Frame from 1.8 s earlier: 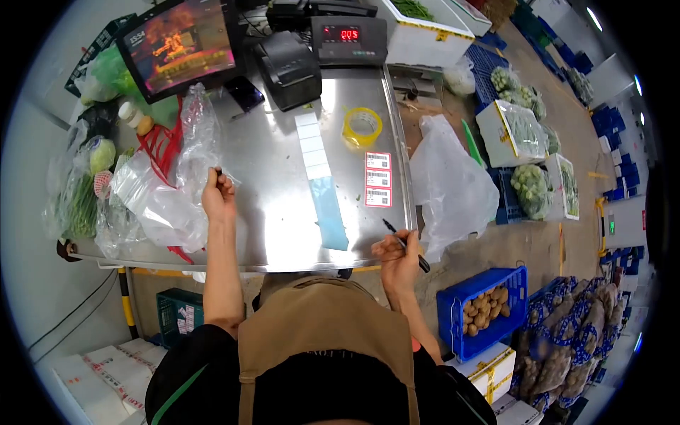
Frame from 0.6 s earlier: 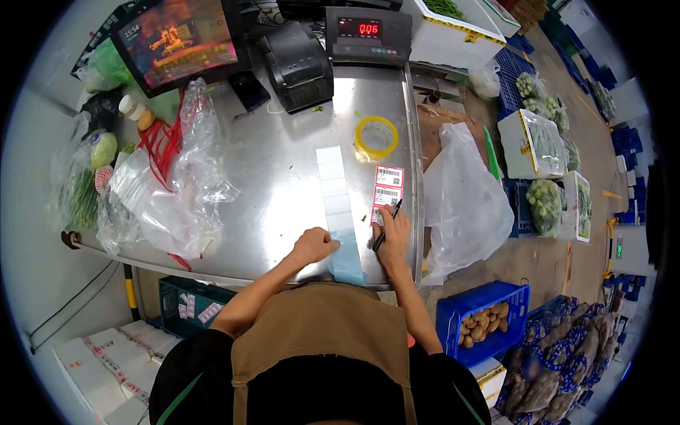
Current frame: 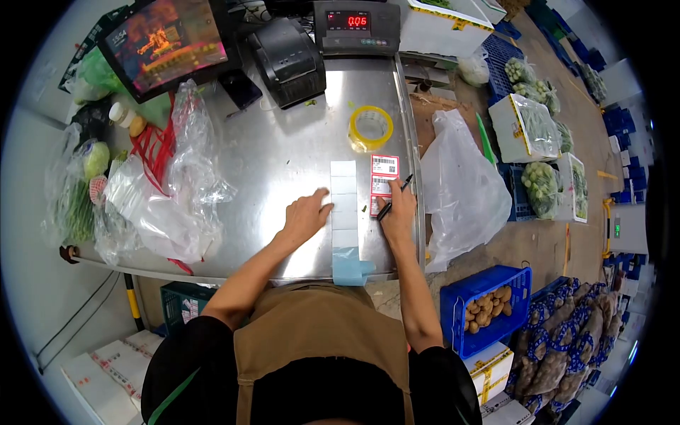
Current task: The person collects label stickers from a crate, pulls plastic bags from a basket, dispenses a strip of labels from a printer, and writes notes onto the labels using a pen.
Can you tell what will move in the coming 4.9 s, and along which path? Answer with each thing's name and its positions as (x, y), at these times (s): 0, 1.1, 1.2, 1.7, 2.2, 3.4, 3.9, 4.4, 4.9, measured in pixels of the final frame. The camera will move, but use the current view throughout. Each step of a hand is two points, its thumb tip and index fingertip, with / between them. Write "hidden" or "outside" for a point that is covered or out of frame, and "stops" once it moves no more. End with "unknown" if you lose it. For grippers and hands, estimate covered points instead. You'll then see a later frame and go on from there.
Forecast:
black marker pen: (394, 198) (327, 141) (355, 143) (352, 144) (372, 156) (368, 199) (370, 170) (368, 175) (363, 174)
white label strip with blue backing: (345, 221) (341, 218) (341, 213) (338, 215) (340, 206) (348, 209) stops
strip of three red-bordered barcode labels: (385, 186) (311, 134) (324, 141) (306, 152) (306, 152) (307, 145) stops
left hand: (330, 206)/(325, 194) (326, 201)/(328, 194) (327, 198)/(327, 193) (330, 198)/(328, 192) (300, 180)/(306, 173) (339, 186)/(341, 180) (337, 185)/(342, 176) (338, 184)/(341, 175) (341, 185)/(340, 168)
right hand: (381, 200)/(391, 183) (321, 130)/(324, 118) (342, 132)/(348, 122) (347, 136)/(342, 130) (368, 146)/(367, 140) (360, 191)/(362, 184) (363, 161)/(365, 160) (358, 164)/(362, 165) (351, 161)/(356, 165)

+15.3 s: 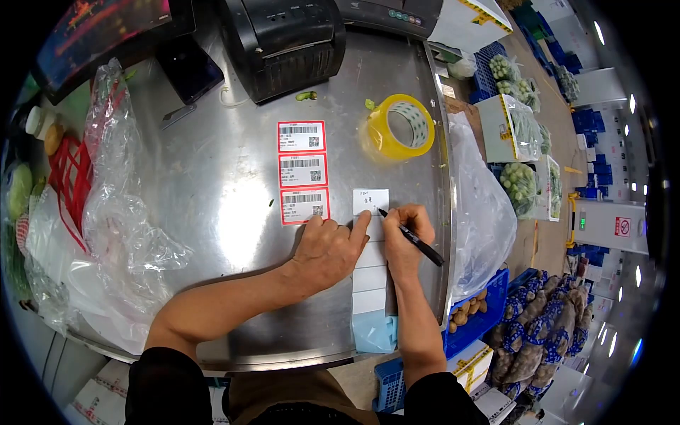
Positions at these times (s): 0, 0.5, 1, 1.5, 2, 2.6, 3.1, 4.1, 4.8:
black marker pen: (410, 236) (410, 236) (412, 237) (411, 248) (409, 250) (394, 244) stops
right hand: (392, 211)/(399, 219) (392, 209)/(399, 218) (394, 210)/(401, 220) (395, 222)/(401, 232) (394, 222)/(400, 231) (373, 218)/(383, 226) stops

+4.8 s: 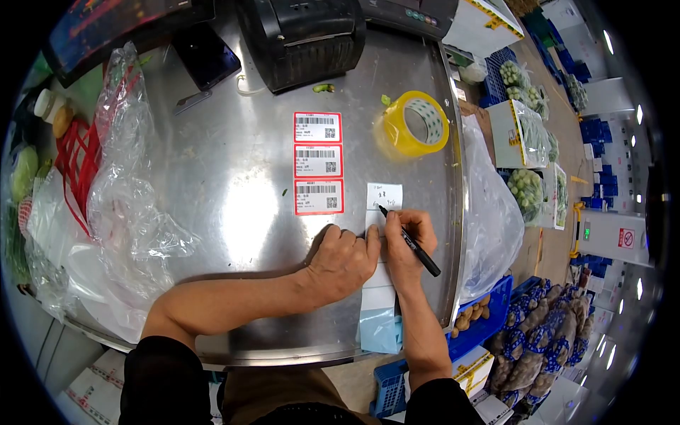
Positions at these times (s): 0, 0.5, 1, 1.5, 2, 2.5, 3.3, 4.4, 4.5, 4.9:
black marker pen: (409, 240) (437, 280) (444, 244) (441, 233) (432, 232) (442, 245) (441, 245) (416, 240) (420, 240) (423, 247)
right hand: (389, 214)/(397, 219) (411, 293)/(422, 285) (414, 241)/(426, 243) (421, 210)/(428, 220) (415, 208)/(420, 217) (413, 239)/(423, 242) (415, 233)/(422, 237) (396, 214)/(406, 221) (400, 214)/(409, 222) (404, 220)/(411, 228)

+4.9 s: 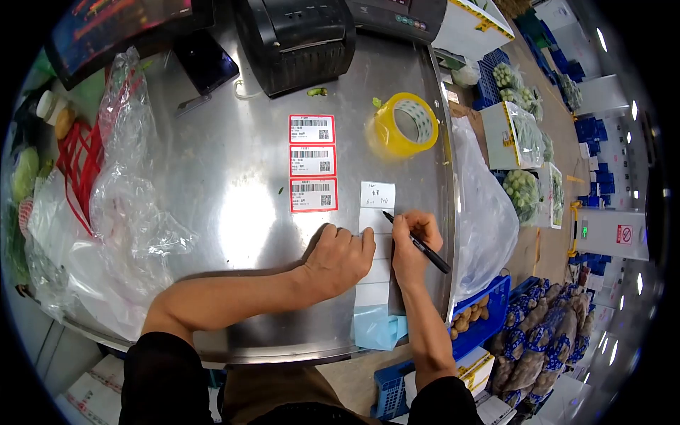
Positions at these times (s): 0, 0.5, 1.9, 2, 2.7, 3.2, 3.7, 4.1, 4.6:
right hand: (396, 216)/(403, 223) (382, 218)/(390, 224) (387, 217)/(395, 225) (390, 218)/(396, 226) stops

